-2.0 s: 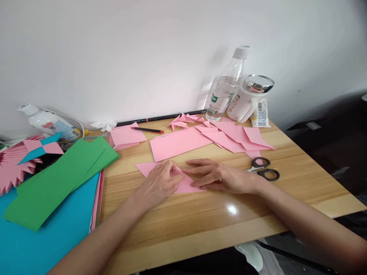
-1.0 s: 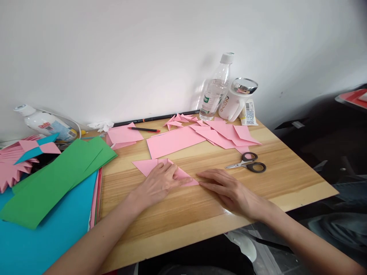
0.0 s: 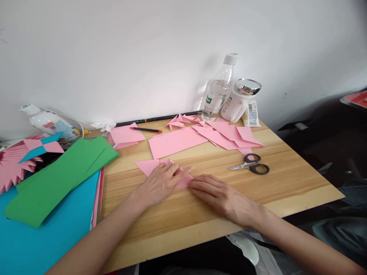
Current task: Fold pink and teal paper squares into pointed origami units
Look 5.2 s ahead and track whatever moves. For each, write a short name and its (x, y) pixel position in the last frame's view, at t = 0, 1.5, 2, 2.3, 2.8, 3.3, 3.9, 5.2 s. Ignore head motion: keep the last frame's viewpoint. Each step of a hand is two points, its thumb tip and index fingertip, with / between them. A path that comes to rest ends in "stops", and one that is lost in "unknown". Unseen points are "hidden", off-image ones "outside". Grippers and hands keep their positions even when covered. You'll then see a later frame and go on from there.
folded pink paper unit: (167, 174) (165, 175) (164, 175) (164, 174) (161, 176) (162, 172) (161, 176) (160, 179)
left hand: (192, 176)/(208, 169) (189, 184)/(196, 176) (191, 188)/(197, 180) (188, 182)/(196, 175) (180, 185)/(193, 175) (182, 188)/(194, 177) stops
right hand: (218, 196)/(204, 189) (205, 193)/(195, 192) (209, 194)/(196, 194) (215, 195)/(196, 191) (212, 192)/(203, 194) (214, 189)/(197, 175) (227, 193)/(213, 187) (185, 158)/(186, 164)

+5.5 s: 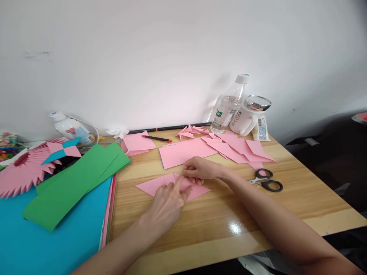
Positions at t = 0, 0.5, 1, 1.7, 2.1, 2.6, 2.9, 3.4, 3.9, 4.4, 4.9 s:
folded pink paper unit: (174, 188) (173, 188) (175, 190) (178, 195) (230, 140) (233, 140) stops
pink paper sheet: (186, 151) (186, 151) (186, 151) (186, 151) (186, 151) (186, 151) (186, 151) (182, 151) (181, 150) (179, 176) (187, 182)
left hand: (190, 196)/(205, 188) (191, 195)/(202, 185) (189, 186)/(191, 177) (175, 167)/(180, 161) (184, 171)/(188, 163) (179, 169)/(185, 162) (182, 170)/(186, 161) (177, 167)/(181, 159) (173, 162)/(173, 157) (172, 160)/(166, 154) (188, 171)/(186, 168)
right hand: (201, 175)/(204, 179) (201, 181)/(204, 182) (201, 180)/(204, 182) (211, 181)/(210, 178) (268, 135)/(263, 132) (232, 155)/(230, 158) (235, 149)/(232, 149) (217, 159)/(210, 158) (215, 159)/(210, 156) (216, 175)/(212, 179) (215, 188)/(215, 186)

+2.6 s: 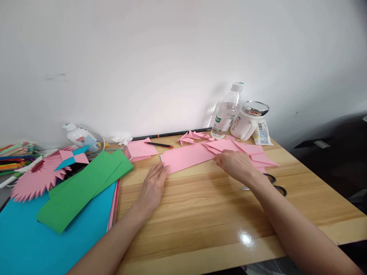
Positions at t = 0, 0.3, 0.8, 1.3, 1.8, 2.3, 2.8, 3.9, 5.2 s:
pink paper sheet: (187, 157) (187, 157) (184, 157) (183, 155) (181, 182) (189, 187) (191, 184) (205, 195) (204, 200)
left hand: (180, 174)/(186, 168) (183, 176)/(187, 167) (178, 173)/(182, 165) (175, 168)/(174, 163) (173, 166)/(167, 160) (188, 177)/(187, 174) (186, 175)/(189, 172) (202, 198)/(206, 195) (202, 212)/(204, 203)
right hand: (233, 161)/(231, 163) (236, 155)/(233, 154) (218, 164)/(211, 164) (216, 165)/(211, 161) (217, 181)/(212, 184) (215, 193)/(215, 192) (213, 172)/(207, 167) (208, 179)/(205, 182) (204, 194)/(202, 188)

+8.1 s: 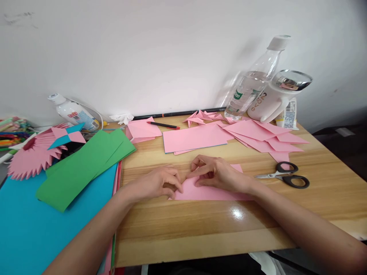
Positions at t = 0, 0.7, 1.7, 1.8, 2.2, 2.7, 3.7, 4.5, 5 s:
left hand: (194, 197)/(199, 197) (195, 196)/(202, 195) (192, 193)/(204, 195) (192, 193)/(204, 195) (192, 195)/(204, 195) (188, 196)/(203, 195) (193, 194)/(209, 190) (204, 187)/(197, 193) (201, 187)/(194, 195)
right hand: (213, 182)/(201, 179) (212, 184)/(201, 179) (213, 184)/(200, 179) (213, 184)/(200, 179) (213, 184)/(200, 178) (213, 184)/(200, 178) (214, 184)/(202, 179) (215, 184)/(203, 180) (218, 187)/(216, 194)

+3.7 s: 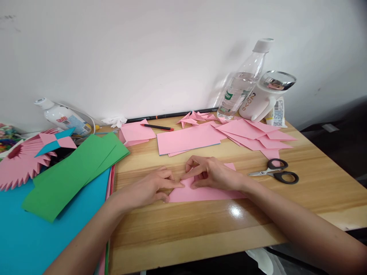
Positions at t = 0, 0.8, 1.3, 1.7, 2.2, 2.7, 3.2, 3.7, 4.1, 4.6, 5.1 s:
left hand: (188, 197)/(204, 191) (198, 189)/(192, 196) (196, 189)/(189, 198) (188, 195)/(194, 199) (180, 196)/(190, 200) (166, 206)/(183, 202) (189, 203)/(192, 201) (194, 204)/(202, 193) (194, 205)/(195, 199) (192, 205)/(203, 194) (190, 203)/(202, 194)
right hand: (209, 186)/(197, 181) (210, 186)/(197, 182) (213, 188)/(211, 195) (217, 207)/(206, 199) (216, 206)/(207, 198) (217, 205)/(204, 197) (214, 204)/(205, 198) (213, 196)/(206, 196) (200, 184)/(198, 185) (207, 165)/(205, 167) (230, 158)/(230, 157)

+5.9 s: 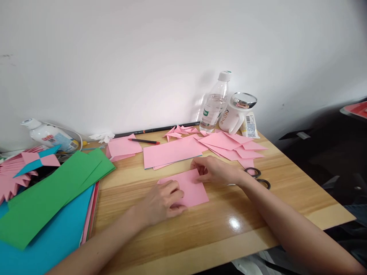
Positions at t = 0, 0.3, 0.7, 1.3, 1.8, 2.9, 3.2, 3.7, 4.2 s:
pink paper sheet: (182, 191) (183, 190) (175, 191) (169, 188) (170, 187) stops
left hand: (201, 206)/(197, 201) (200, 199)/(197, 200) (192, 188)/(197, 186) (200, 198)/(204, 192) (204, 201)/(206, 192) (203, 201)/(204, 189) stops
right hand: (212, 180)/(211, 173) (221, 180)/(216, 184) (207, 184)/(210, 182) (201, 173)/(205, 172) (206, 170)/(206, 172) (212, 166)/(213, 170) (208, 167)/(211, 170) stops

